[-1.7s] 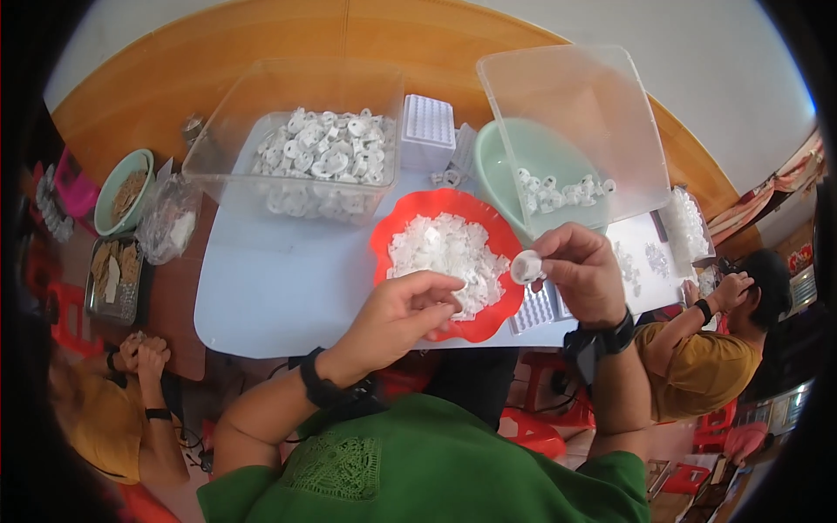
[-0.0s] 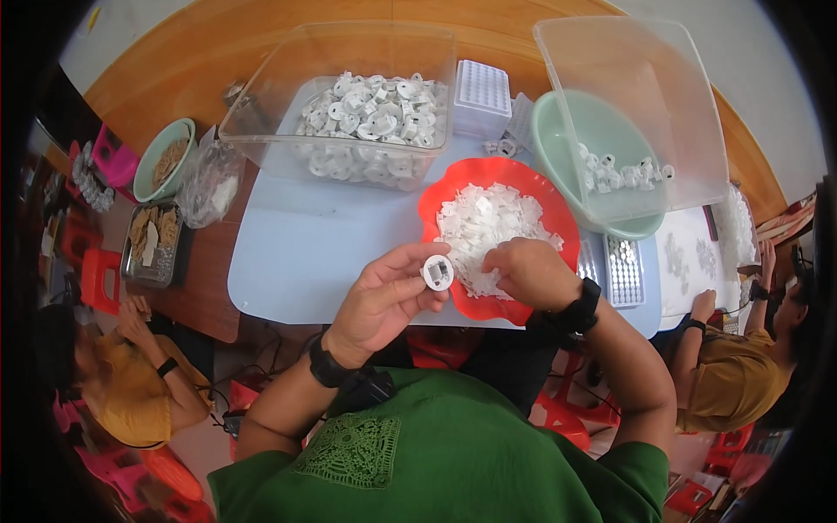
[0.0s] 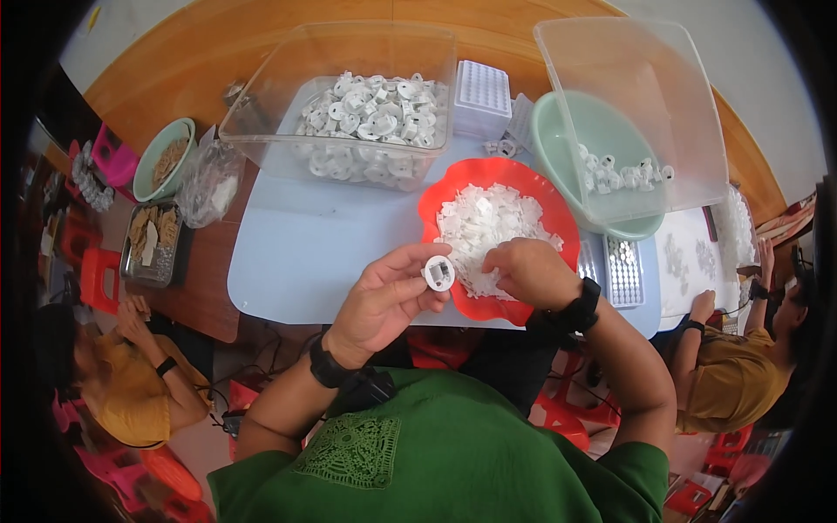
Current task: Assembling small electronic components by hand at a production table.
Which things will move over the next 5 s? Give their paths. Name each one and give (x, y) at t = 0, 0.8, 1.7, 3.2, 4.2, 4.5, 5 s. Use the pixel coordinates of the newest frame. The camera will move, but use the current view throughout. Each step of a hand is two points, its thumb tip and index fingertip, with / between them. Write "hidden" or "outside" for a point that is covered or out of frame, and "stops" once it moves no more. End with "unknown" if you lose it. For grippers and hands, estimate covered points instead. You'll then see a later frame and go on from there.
round white plastic housing: (439, 272) (470, 289) (492, 303) (520, 290) (504, 296) (506, 297) (507, 313)
silver button cell battery: hidden hidden hidden hidden (536, 301) (521, 298) (513, 312)
left hand: (423, 281)/(443, 249) (455, 297)/(478, 265) (480, 306)/(502, 276) (508, 292)/(524, 269) (504, 313)/(518, 276) (504, 315)/(510, 279) (493, 303)/(513, 292)
right hand: (505, 278)/(493, 271) (526, 300)/(525, 286) (542, 297)/(542, 290) (623, 260)/(622, 258) (544, 307)/(544, 297) (526, 301)/(524, 293) (524, 309)/(524, 302)

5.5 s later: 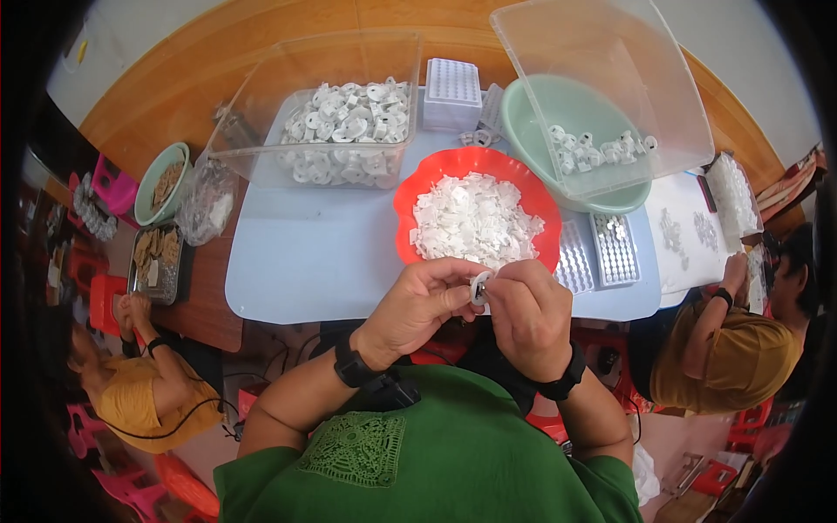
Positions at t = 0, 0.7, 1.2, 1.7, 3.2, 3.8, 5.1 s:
silver button cell battery: (488, 294) (487, 297) (482, 287) (477, 278) (480, 288) hidden hidden
silver button cell battery: hidden hidden hidden hidden (518, 277) (491, 302) (480, 301)
left hand: (467, 292)/(485, 273) (465, 296)/(488, 278) (466, 280)/(487, 273) (458, 268)/(479, 266) (452, 272)/(481, 274) (464, 302)/(486, 288) (465, 296)/(483, 288)
right hand: (495, 289)/(499, 287) (499, 291)/(506, 284) (497, 319)/(501, 295) (621, 243)/(618, 237) (524, 284)/(527, 275) (500, 305)/(503, 297) (492, 307)/(500, 305)

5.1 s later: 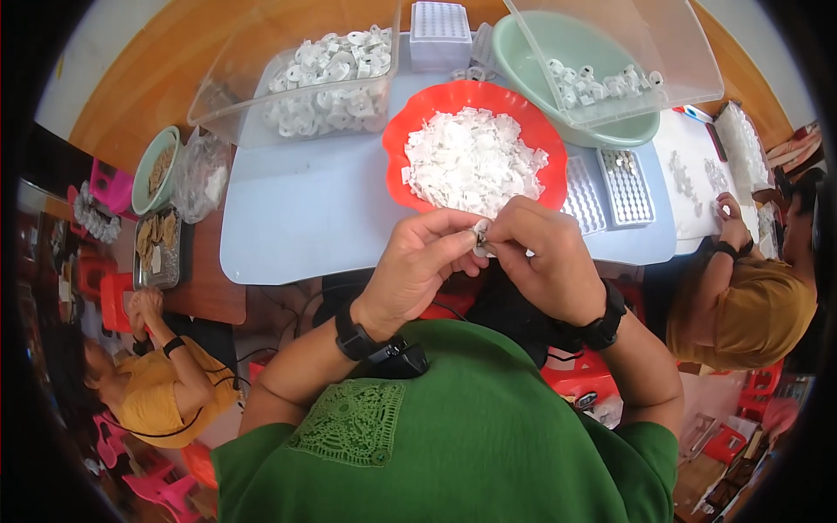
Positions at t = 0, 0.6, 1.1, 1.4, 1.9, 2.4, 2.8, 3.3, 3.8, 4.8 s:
round white plastic housing: (481, 237) (485, 237) (495, 245) (498, 252) (499, 246) (503, 253) (503, 252) (500, 261) (500, 261) (399, 196)
left hand: (466, 234)/(486, 225) (466, 230)/(487, 226) (477, 237)/(498, 229) (484, 246)/(505, 238) (481, 235)/(500, 224) (486, 250)/(502, 236) (489, 255)/(503, 234) (498, 277)/(507, 248) (496, 274)/(503, 246) (371, 193)/(401, 180)
right hand: (497, 244)/(505, 241) (498, 248)/(506, 239) (506, 247)/(513, 239) (505, 252)/(520, 241) (512, 254)/(519, 236) (513, 256)/(523, 244) (521, 262)/(526, 253) (516, 275)/(513, 264) (513, 277)/(510, 267) (510, 170)/(502, 164)

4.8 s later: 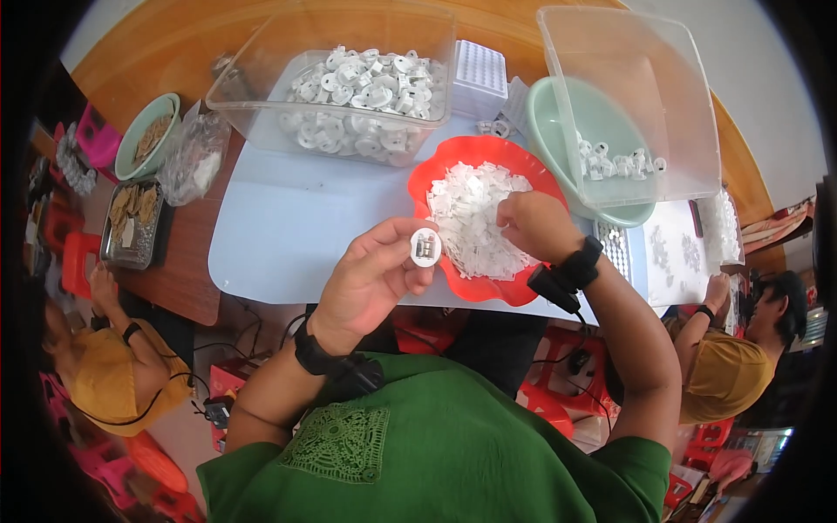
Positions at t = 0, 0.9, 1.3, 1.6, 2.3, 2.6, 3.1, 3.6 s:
round white plastic housing: (425, 247) (495, 279) (493, 282) (492, 282) (491, 291) (489, 292) (491, 303) (493, 298)
small white plastic cover: hidden (535, 282) (529, 287) (533, 282) (506, 291) (498, 293) hidden hidden
left hand: (401, 240)/(427, 230) (475, 272)/(500, 258) (472, 274)/(498, 262) (474, 275)/(499, 266) (474, 287)/(499, 272) (470, 286)/(495, 275) (476, 297)/(498, 284) (479, 297)/(499, 278)
right hand: (514, 230)/(507, 222) (544, 287)/(538, 266) (537, 293)/(530, 273) (543, 301)/(544, 278) (526, 309)/(517, 290) (512, 302)/(516, 293) (514, 308)/(516, 302) (506, 307)/(520, 298)

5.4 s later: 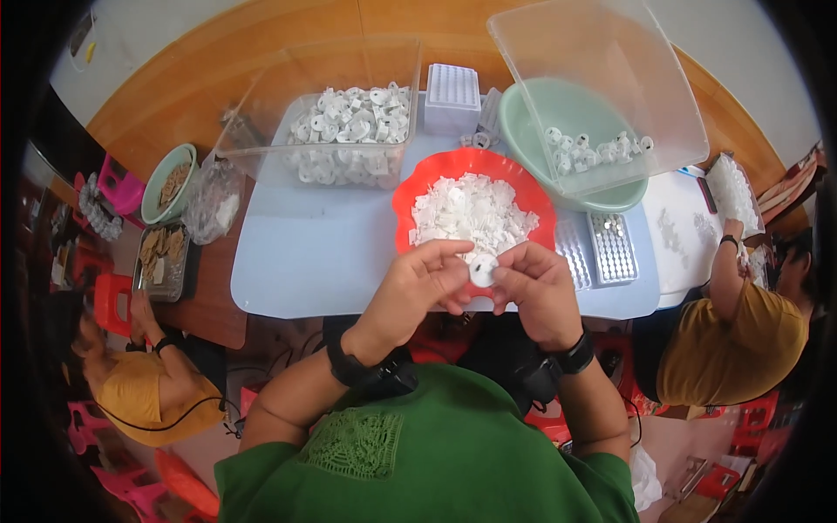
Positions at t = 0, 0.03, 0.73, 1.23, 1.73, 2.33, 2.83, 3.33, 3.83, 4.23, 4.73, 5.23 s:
round white plastic housing: hidden hidden hidden hidden (476, 243) (456, 265) (459, 252) (466, 257) (476, 253) (471, 257) (467, 257) (456, 262)
silver button cell battery: hidden hidden hidden hidden hidden hidden hidden hidden hidden (554, 254) (476, 259) (465, 266)
left hand: (458, 270)/(472, 252) (459, 273)/(472, 255) (404, 238)/(426, 202) (416, 265)/(430, 244) (452, 259)/(468, 223) (441, 263)/(462, 244) (450, 256)/(465, 235) (456, 260)/(469, 241) (462, 259)/(476, 232) (452, 251)/(475, 234) (462, 273)/(470, 240) (462, 276)/(468, 236)
right hand: (497, 272)/(497, 267) (492, 275)/(491, 269) (611, 183)/(612, 171) (594, 154)/(590, 147) (513, 279)/(494, 242) (475, 305)/(463, 268) (540, 289)/(536, 270) (624, 238)/(622, 233) (627, 239)/(630, 238) (559, 260)/(562, 259) (483, 268)/(488, 260) (478, 274)/(482, 264)

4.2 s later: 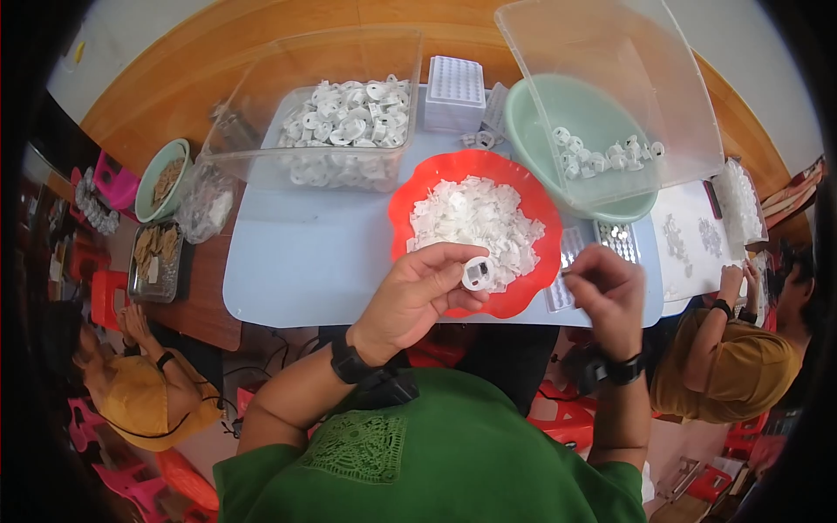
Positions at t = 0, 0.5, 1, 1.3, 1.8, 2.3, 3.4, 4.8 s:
round white plastic housing: (477, 273) (473, 274) (461, 279) (472, 286) (481, 295) (475, 301) (483, 278) (483, 320)
silver button cell battery: (565, 272) (483, 277) (471, 285) (481, 288) hidden hidden (481, 281) hidden
left hand: (457, 268)/(482, 248) (467, 291)/(477, 254) (467, 293)/(475, 249) (464, 290)/(479, 256) (473, 315)/(487, 274) (471, 321)/(485, 279) (475, 295)/(485, 255) (477, 342)/(490, 295)
right hand: (570, 279)/(573, 278) (490, 286)/(495, 279) (485, 293)/(489, 284) (493, 295)/(498, 287) (498, 302)/(507, 301) (493, 313)/(499, 308) (616, 248)/(609, 241) (504, 330)/(505, 328)

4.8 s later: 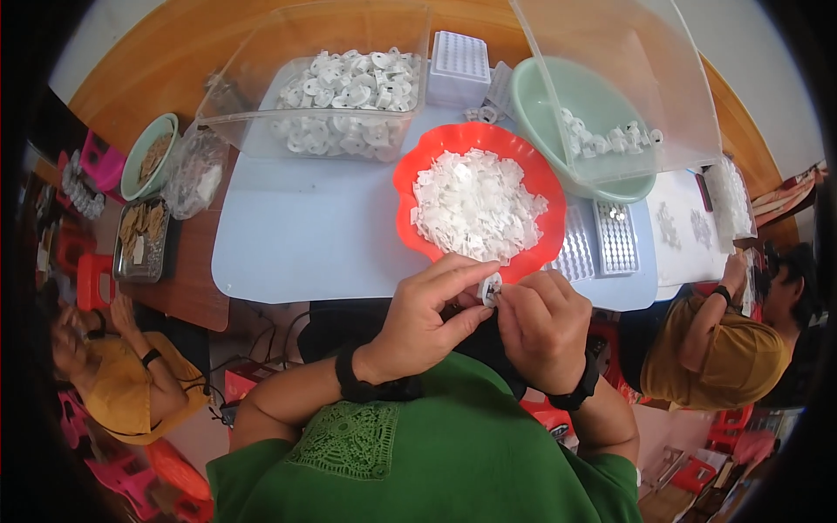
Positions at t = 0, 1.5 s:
round white plastic housing: (490, 290) (472, 268)
silver button cell battery: (496, 294) (482, 265)
left hand: (483, 314)/(499, 265) (462, 285)/(469, 239)
right hand: (512, 301)/(515, 299) (495, 275)/(502, 264)

